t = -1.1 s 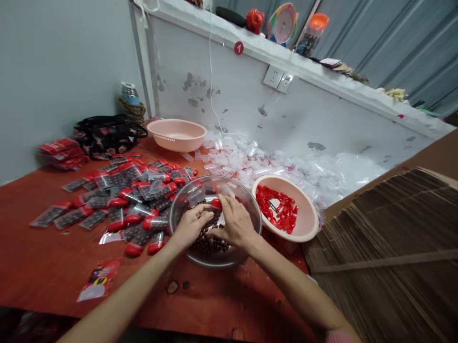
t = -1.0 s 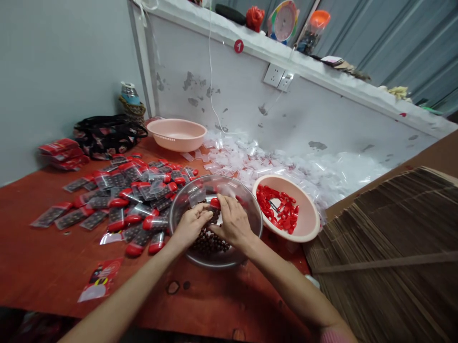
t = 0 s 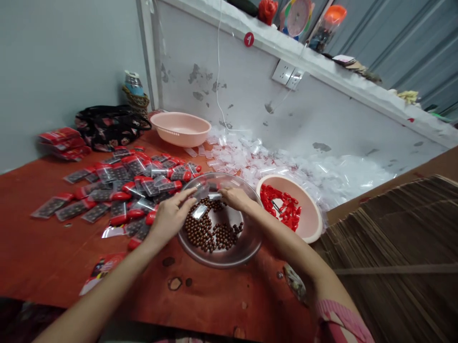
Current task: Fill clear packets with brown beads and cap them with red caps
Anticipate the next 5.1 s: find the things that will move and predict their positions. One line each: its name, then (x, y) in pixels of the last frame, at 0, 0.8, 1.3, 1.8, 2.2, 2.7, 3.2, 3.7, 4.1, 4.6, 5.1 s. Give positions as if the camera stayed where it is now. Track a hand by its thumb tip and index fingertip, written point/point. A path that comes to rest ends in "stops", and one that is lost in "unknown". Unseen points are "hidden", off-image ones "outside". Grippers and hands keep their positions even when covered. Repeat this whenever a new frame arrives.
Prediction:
clear bead packet: (215, 196) (210, 202) (202, 204) (223, 208) (229, 219) (220, 217) (218, 214) (220, 216) (228, 215) (219, 217) (214, 211)
red plastic cap: hidden hidden hidden hidden hidden hidden hidden (281, 191) (239, 211) (224, 217) (225, 201)
left hand: (194, 198)/(197, 189) (195, 207)/(202, 199) (192, 208)/(201, 198) (222, 213)/(226, 203) (227, 220)/(231, 211) (224, 217)/(222, 209) (223, 214)/(220, 209) (223, 213)/(222, 207) (227, 217)/(231, 211) (221, 220)/(227, 213) (216, 207)/(218, 198)
right hand: (223, 198)/(219, 194) (221, 205)/(217, 203) (206, 212)/(201, 200) (227, 216)/(226, 199) (235, 224)/(230, 214) (237, 231)/(236, 222) unknown

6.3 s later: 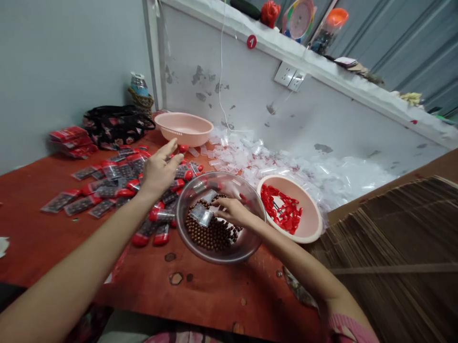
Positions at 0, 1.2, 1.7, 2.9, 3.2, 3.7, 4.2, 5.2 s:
clear bead packet: (212, 210) (196, 214) (218, 207) (221, 211) (223, 211) (230, 213) (222, 211) (223, 212)
red plastic cap: hidden hidden hidden hidden (278, 198) (243, 211) (235, 213) (230, 208)
left hand: (184, 159)/(180, 143) (192, 199)/(198, 192) (213, 208)/(217, 196) (226, 209)/(222, 204) (226, 210)/(225, 205) (229, 211)/(233, 207) (222, 211)/(226, 206) (223, 212)/(229, 207)
right hand: (215, 214)/(212, 207) (204, 227)/(198, 224) (221, 220)/(216, 203) (270, 195)/(270, 193) (276, 196)/(277, 198) (249, 217)/(247, 217) (239, 215)/(232, 206) (235, 213)/(230, 201)

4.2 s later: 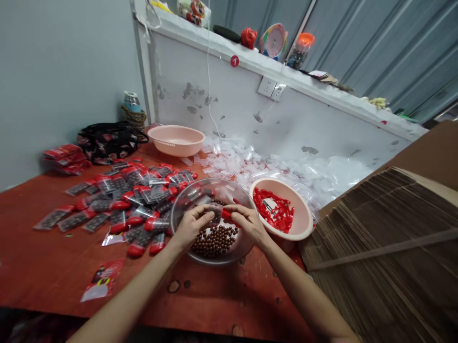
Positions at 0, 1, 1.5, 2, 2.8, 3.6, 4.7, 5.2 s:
clear bead packet: (214, 213) (215, 215) (216, 218) (219, 216) (195, 188) hidden hidden hidden
red plastic cap: (227, 214) (222, 210) (219, 214) (229, 212) (202, 184) hidden hidden hidden
clear bead packet: hidden hidden hidden hidden (204, 199) (195, 208) (207, 207) (223, 212)
left hand: (214, 213)/(218, 209) (215, 215)/(221, 210) (217, 217)/(224, 210) (219, 215)/(224, 210) (196, 189)/(197, 182) (185, 201)/(189, 194) (200, 212)/(202, 199) (221, 217)/(225, 208)
right hand: (230, 216)/(223, 209) (227, 215)/(221, 203) (224, 218)/(217, 211) (240, 207)/(234, 205) (223, 195)/(218, 194) (201, 214)/(195, 209) (209, 220)/(204, 207) (230, 219)/(224, 208)

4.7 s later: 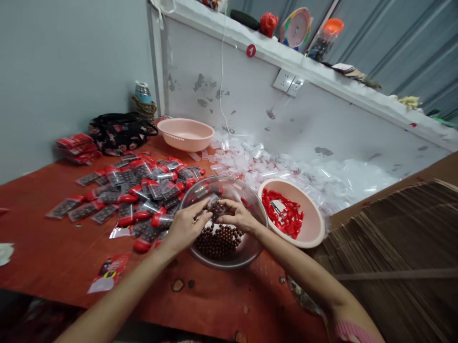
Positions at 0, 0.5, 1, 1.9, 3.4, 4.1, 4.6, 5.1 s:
clear bead packet: (216, 208) (233, 214) (225, 217) (223, 212) (217, 208) (227, 212) (188, 176) hidden
red plastic cap: hidden hidden hidden (278, 198) (229, 201) (233, 211) (198, 172) hidden
clear bead packet: hidden hidden hidden hidden hidden hidden (235, 192) (211, 201)
left hand: (210, 213)/(211, 198) (231, 219)/(234, 210) (230, 220)/(228, 212) (228, 213)/(225, 207) (221, 204)/(222, 197) (226, 214)/(231, 207) (193, 179)/(191, 171) (200, 197)/(203, 188)
right hand: (219, 223)/(214, 208) (240, 222)/(234, 211) (246, 230)/(243, 220) (278, 198)/(280, 195) (245, 204)/(238, 196) (233, 207)/(226, 206) (248, 190)/(241, 189) (207, 195)/(217, 192)

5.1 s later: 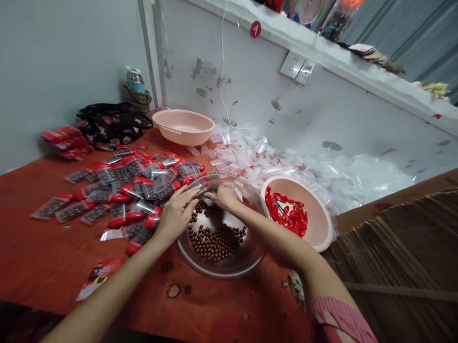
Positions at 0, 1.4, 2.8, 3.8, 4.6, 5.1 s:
clear bead packet: (210, 200) (221, 205) (221, 213) (219, 212) (203, 215) (189, 237)
metal bowl of brown beads: (221, 226) (221, 226) (221, 226) (221, 226) (220, 227) (207, 246)
left hand: (196, 198)/(200, 188) (194, 201)/(200, 193) (222, 220)/(223, 206) (221, 215)/(220, 207) (206, 216)/(204, 208) (192, 243)/(190, 228)
right hand: (205, 194)/(217, 190) (225, 213)/(223, 204) (235, 220)/(233, 205) (279, 192)/(281, 188) (259, 191)/(254, 192) unknown

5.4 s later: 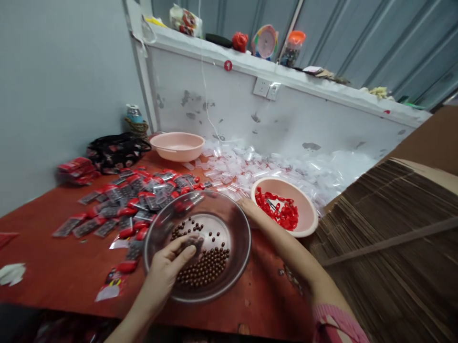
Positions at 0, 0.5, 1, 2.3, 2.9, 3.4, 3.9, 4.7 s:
clear bead packet: (192, 246) outside (205, 336) (220, 326) outside outside outside (202, 191)
red plastic cap: hidden (250, 187) (255, 283) (237, 316) (218, 338) (224, 340) outside (206, 188)
left hand: (194, 247)/(197, 236) outside/(154, 328) outside/(216, 324) (216, 332)/(222, 315) outside/(220, 326) (205, 338)/(214, 320) outside (165, 275)/(137, 253)
right hand: (233, 207)/(233, 208) (247, 190)/(246, 191) (255, 279)/(258, 278) (237, 324)/(230, 303) outside/(214, 322) outside/(231, 327) outside (206, 180)/(205, 184)

